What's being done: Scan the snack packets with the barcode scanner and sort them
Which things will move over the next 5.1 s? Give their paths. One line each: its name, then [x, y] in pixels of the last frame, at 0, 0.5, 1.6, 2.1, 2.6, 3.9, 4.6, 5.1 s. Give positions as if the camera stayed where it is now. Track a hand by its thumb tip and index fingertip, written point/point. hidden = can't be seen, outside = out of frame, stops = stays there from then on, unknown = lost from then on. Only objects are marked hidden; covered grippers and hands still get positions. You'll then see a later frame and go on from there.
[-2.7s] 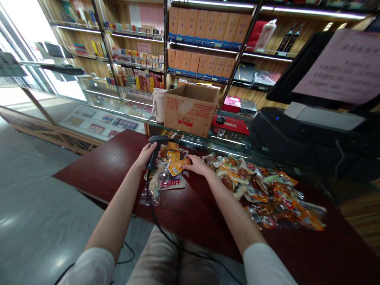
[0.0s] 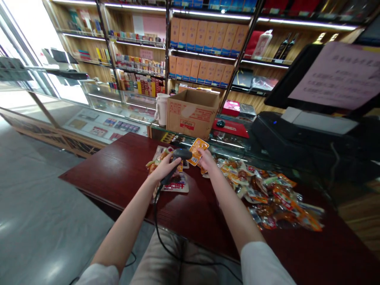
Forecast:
black barcode scanner: [176, 160] [184, 162] [151, 156] [146, 157] [156, 159] [157, 158] [149, 161] [155, 158]
orange snack packet: [198, 150] [209, 156] [203, 161] [203, 161] [203, 161] hidden hidden hidden
orange snack packet: [176, 160] [176, 160] [176, 160] [173, 158] hidden [204, 163] [198, 171] [206, 178]
left hand: [182, 158]/[179, 158] [192, 163]/[188, 163] [156, 151]/[154, 154] [151, 152]/[149, 155] [162, 156]/[160, 157] [162, 154]/[160, 157] [155, 157]/[152, 159] [161, 154]/[158, 156]
right hand: [197, 149]/[197, 147] [205, 151]/[206, 149] [184, 155]/[188, 150] [174, 164]/[185, 156] unknown

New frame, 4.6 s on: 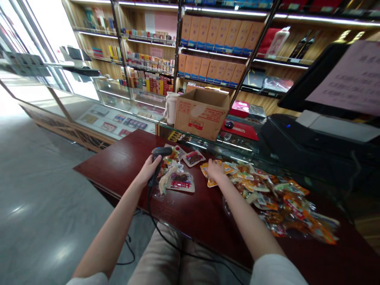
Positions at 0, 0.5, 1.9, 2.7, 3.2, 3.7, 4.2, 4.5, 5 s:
black barcode scanner: [158, 158] [164, 156] [185, 160] [188, 161] [164, 151] [155, 147] [170, 149] [192, 155] [196, 157]
orange snack packet: [208, 172] [218, 180] stops
small white and red snack packet: [194, 158] [192, 158] [211, 152] [215, 153] [216, 164] [210, 165] stops
small white and red snack packet: [179, 152] [179, 152] [179, 152] [179, 152] [179, 152] [180, 151] [201, 148] [211, 153] [213, 155]
left hand: [164, 155]/[161, 157] [170, 153]/[167, 154] [192, 156]/[188, 159] [195, 158]/[189, 161] [168, 146]/[167, 150] [156, 141]/[159, 145] [172, 143]/[174, 146] [197, 149]/[195, 154] [201, 151]/[198, 157]
right hand: [208, 167]/[210, 162] [197, 158]/[202, 154] [200, 162]/[203, 155] [202, 162]/[204, 150] [213, 166]/[216, 163] [177, 155]/[181, 152] [201, 152]/[207, 148] [208, 158]/[214, 154] [207, 159]/[213, 153]

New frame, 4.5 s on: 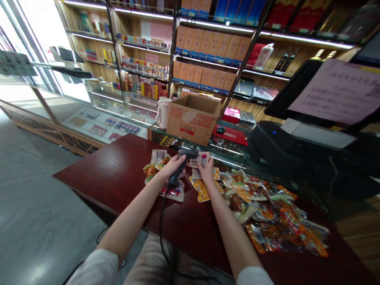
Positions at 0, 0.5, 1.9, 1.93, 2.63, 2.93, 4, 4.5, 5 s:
black barcode scanner: [182, 161] [186, 162] [142, 160] [142, 160] [146, 162] [154, 164] [149, 158] [142, 157] [148, 159]
small white and red snack packet: [200, 159] [203, 161] [181, 166] stops
small white and red snack packet: [159, 156] [159, 156] [159, 156] [159, 156] [159, 156] [159, 156] [159, 156] [169, 152] [181, 147]
clear packet of brown meat: [166, 162] [166, 162] [163, 162] [163, 162] [177, 156] [178, 160] [200, 167] [194, 166] hidden
left hand: [187, 154]/[186, 159] [191, 157]/[188, 163] [143, 153]/[149, 157] [143, 153]/[149, 157] [147, 156]/[152, 161] [156, 158]/[157, 163] [152, 152]/[157, 157] [141, 151]/[148, 155] [146, 153]/[156, 161]
right hand: [199, 163]/[205, 159] [198, 164]/[204, 159] [170, 166]/[163, 158] [170, 167]/[161, 159] [183, 150]/[176, 154] [182, 156]/[178, 156] [193, 168]/[194, 161] unknown

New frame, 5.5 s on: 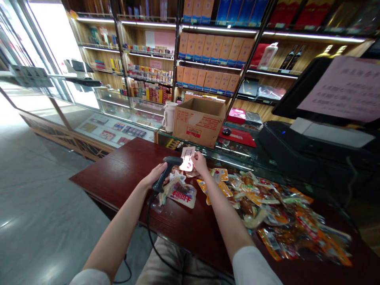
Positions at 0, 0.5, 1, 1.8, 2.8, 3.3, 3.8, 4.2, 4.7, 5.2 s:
black barcode scanner: [167, 168] [162, 160] [155, 159] [158, 160] [179, 171] [188, 166] [171, 162] [150, 162] [150, 165] [162, 164]
small white and red snack packet: [188, 158] [199, 164] [197, 172] [204, 168] [204, 168] [204, 168] [204, 168] hidden hidden hidden
orange and silver snack packet: [178, 174] [178, 174] [178, 174] [178, 170] [215, 171] [211, 171] [207, 169] [190, 175] stops
clear packet of pale chicken feet: [166, 191] [166, 191] [166, 191] [166, 191] [166, 191] [166, 191] [166, 191] [166, 191] [177, 179] [190, 158]
left hand: [169, 162]/[172, 172] [163, 153]/[167, 159] [156, 152]/[160, 157] [158, 154]/[164, 159] [184, 164]/[186, 170] [192, 159]/[192, 164] [173, 154]/[176, 160] [152, 154]/[157, 161] [153, 155]/[156, 161] [163, 156]/[165, 161]
right hand: [191, 157]/[193, 158] [205, 163]/[208, 157] [193, 174]/[194, 172] [177, 172]/[182, 165] [216, 158]/[209, 154] [210, 156]/[200, 154] [207, 154]/[206, 155] [192, 164]/[192, 162] [187, 167]/[189, 166] [201, 163]/[204, 157]

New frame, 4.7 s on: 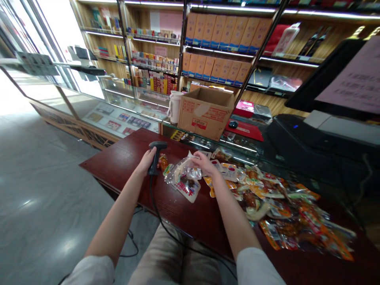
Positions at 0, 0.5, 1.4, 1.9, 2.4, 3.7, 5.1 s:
black barcode scanner: [155, 154] [166, 154] [186, 158] [176, 157] [161, 154] [185, 162] [170, 153]
clear packet of pale chicken feet: [182, 169] [195, 149] [204, 153] [199, 158] [203, 163] hidden hidden
large white snack packet with red lettering: [188, 187] [188, 187] [188, 187] [188, 187] [186, 185] [209, 158] [213, 164]
small orange-edged packet of brown meat: [164, 164] [164, 164] [164, 164] [164, 164] [164, 164] [164, 164] [177, 166]
left hand: [158, 146]/[161, 151] [168, 146]/[169, 152] [189, 151]/[192, 160] [177, 148]/[181, 155] [160, 147]/[168, 153] [186, 156]/[188, 163] [168, 144]/[177, 154]
right hand: [191, 159]/[194, 157] [205, 154]/[208, 149] [202, 155]/[205, 151] [205, 158]/[207, 149] [185, 179]/[183, 168] [198, 155]/[190, 155] [176, 166]/[179, 160]

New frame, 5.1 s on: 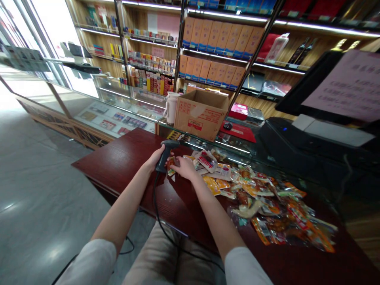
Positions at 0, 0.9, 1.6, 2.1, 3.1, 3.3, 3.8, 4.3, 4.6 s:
black barcode scanner: [166, 153] [163, 156] [167, 159] [165, 157] [165, 158] [166, 158] stops
small orange-edged packet of brown meat: [173, 164] [196, 151] [193, 151] [189, 151] [190, 150] [190, 153] [192, 151] [193, 151] [219, 154]
left hand: [164, 144]/[173, 153] [161, 148]/[170, 159] [167, 152]/[173, 161] [164, 150]/[171, 159] [165, 150]/[172, 159] [165, 151]/[172, 160] [169, 155]/[174, 163] [168, 153]/[173, 162] [168, 153]/[174, 158]
right hand: [172, 166]/[175, 160] [191, 152]/[193, 151] [192, 153]/[197, 148] [195, 152]/[188, 151] [191, 153]/[189, 152] [190, 153]/[189, 151] [189, 154]/[194, 151] [190, 154]/[194, 149] [217, 159]/[216, 151]

